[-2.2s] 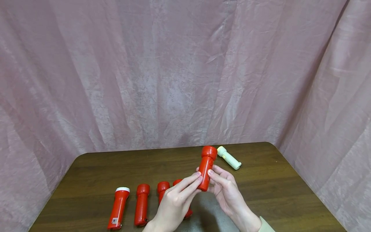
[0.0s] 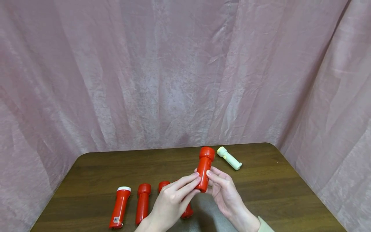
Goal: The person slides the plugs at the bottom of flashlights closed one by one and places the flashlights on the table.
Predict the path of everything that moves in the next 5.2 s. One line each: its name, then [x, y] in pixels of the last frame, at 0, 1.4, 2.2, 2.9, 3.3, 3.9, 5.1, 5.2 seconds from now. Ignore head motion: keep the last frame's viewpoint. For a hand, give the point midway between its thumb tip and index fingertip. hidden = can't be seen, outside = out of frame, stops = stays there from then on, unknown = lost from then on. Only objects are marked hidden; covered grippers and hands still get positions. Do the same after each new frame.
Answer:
red flashlight: [205, 169] [208, 174] [207, 180] [207, 183] [205, 187] [202, 192] stops
left hand: [200, 184] [196, 169] [201, 164] [200, 168] [199, 174] [197, 181] stops
right hand: [201, 168] [205, 172] [203, 177] [202, 183] [201, 188] [198, 194] stops

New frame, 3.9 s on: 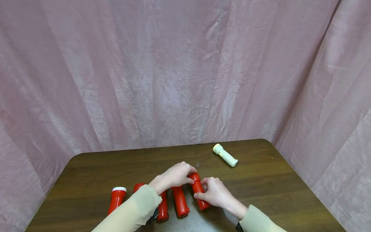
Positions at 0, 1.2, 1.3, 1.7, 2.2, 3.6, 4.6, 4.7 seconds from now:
red flashlight: [198, 191] [197, 193] [197, 193] [197, 193] [201, 198] stops
left hand: [193, 179] [192, 180] [192, 180] [193, 178] [193, 171] [198, 167] [206, 170] [206, 170]
right hand: [195, 192] [193, 194] [193, 194] [193, 194] [198, 188] [219, 155] [221, 158] [221, 158]

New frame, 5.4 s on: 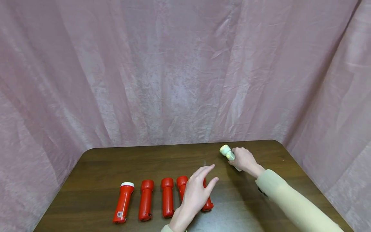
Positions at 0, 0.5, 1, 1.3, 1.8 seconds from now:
left hand: [215, 171] [220, 173] [218, 176] [219, 177] unknown

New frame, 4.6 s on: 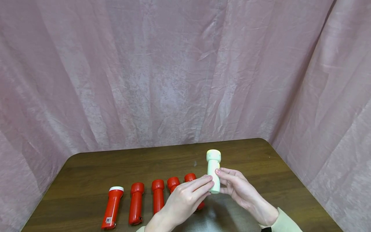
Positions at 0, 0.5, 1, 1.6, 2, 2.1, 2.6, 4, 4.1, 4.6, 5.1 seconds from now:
pale green flashlight: [214, 171] [213, 171] [212, 170] [210, 167] [209, 167] [209, 168] [208, 167] [207, 169] [207, 169] [207, 169] [208, 172]
left hand: [210, 189] [211, 187] [210, 186] [207, 183] [206, 182] [206, 183] [206, 183] [206, 184] [206, 183] [206, 184] [206, 189]
right hand: [211, 171] [211, 171] [209, 170] [207, 168] [206, 168] [205, 168] [205, 168] [205, 169] [205, 169] [204, 170] [206, 172]

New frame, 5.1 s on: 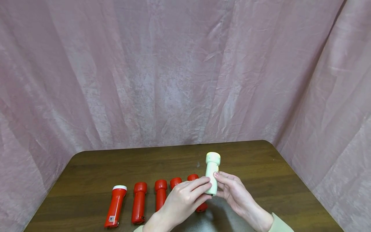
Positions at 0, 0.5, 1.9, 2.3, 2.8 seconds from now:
left hand: [210, 191] [206, 183] [207, 162] [208, 163] unknown

